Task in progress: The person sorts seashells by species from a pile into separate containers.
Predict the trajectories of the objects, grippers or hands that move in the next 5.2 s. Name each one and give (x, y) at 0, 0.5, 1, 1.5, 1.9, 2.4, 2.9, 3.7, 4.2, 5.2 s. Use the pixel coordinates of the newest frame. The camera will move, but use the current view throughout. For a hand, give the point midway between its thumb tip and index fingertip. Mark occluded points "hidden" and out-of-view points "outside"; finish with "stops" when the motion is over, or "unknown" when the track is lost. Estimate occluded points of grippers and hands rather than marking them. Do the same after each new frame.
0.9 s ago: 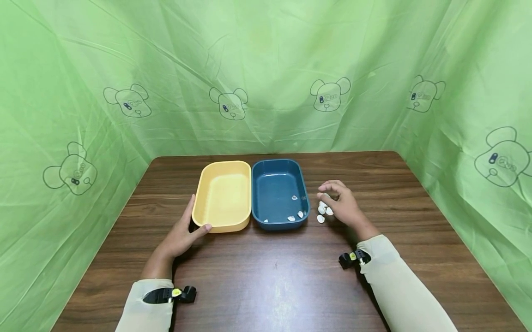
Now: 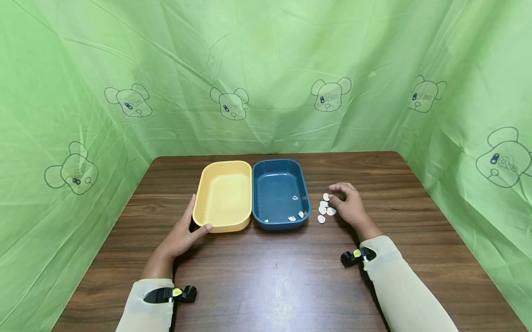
white seashell: (326, 196) (326, 196) (326, 196) (327, 197) (327, 196) (328, 194) (329, 192) (325, 186) (318, 183) (289, 181)
right hand: (330, 193) (331, 196) (329, 197) (328, 198) (329, 197) (330, 195) (331, 194) (325, 188) (319, 184) (288, 183)

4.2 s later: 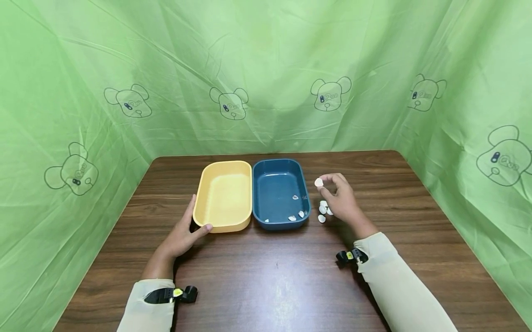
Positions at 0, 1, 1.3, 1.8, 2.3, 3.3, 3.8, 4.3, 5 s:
white seashell: (318, 183) (289, 181) (278, 184) (261, 189) (248, 194) (244, 214) stops
right hand: (319, 184) (288, 183) (277, 185) (259, 191) (246, 196) (241, 196) (245, 197) (255, 199) (281, 200)

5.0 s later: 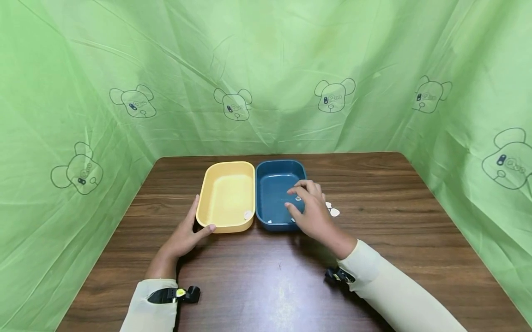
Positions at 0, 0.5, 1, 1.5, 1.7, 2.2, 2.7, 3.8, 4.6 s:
right hand: (285, 201) (309, 199) (327, 200) (334, 205) (335, 206) (334, 212) (334, 214) (335, 214) (338, 211)

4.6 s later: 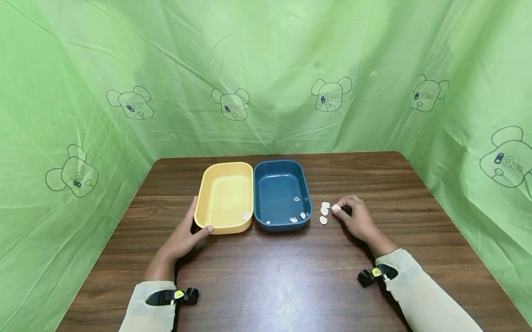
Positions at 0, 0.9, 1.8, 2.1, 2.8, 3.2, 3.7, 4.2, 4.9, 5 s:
white seashell: (336, 207) (335, 199) (320, 193) (312, 190) (292, 188) (273, 192) (258, 198) (250, 201) (238, 207) (238, 207)
right hand: (336, 211) (335, 202) (319, 195) (310, 192) (289, 189) (271, 196) (255, 201) (246, 204) (232, 210) (231, 211)

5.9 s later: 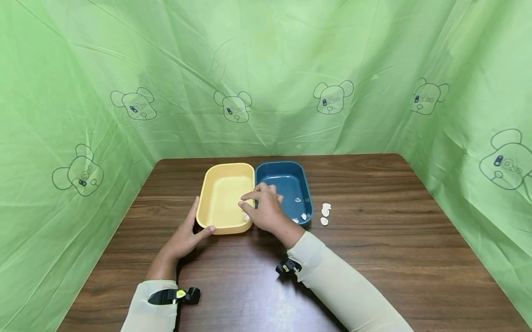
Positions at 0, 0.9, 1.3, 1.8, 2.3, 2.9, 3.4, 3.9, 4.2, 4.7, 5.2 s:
right hand: (237, 202) (257, 201) (271, 198) (293, 194) (317, 185) (330, 191) (334, 196) (335, 200) (334, 202) (329, 204) (326, 205)

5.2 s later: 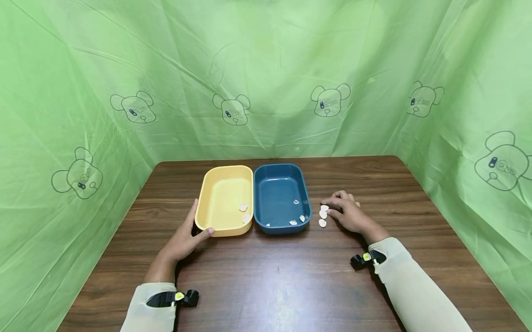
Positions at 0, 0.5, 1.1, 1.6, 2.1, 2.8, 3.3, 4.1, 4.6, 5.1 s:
white seashell: (324, 207) (325, 208) (326, 204) (329, 199) (330, 193) (310, 187) (281, 189) (249, 202) (240, 209) (239, 216)
right hand: (324, 207) (324, 207) (326, 205) (329, 201) (330, 196) (309, 189) (279, 191) (245, 205) (236, 212) (234, 214)

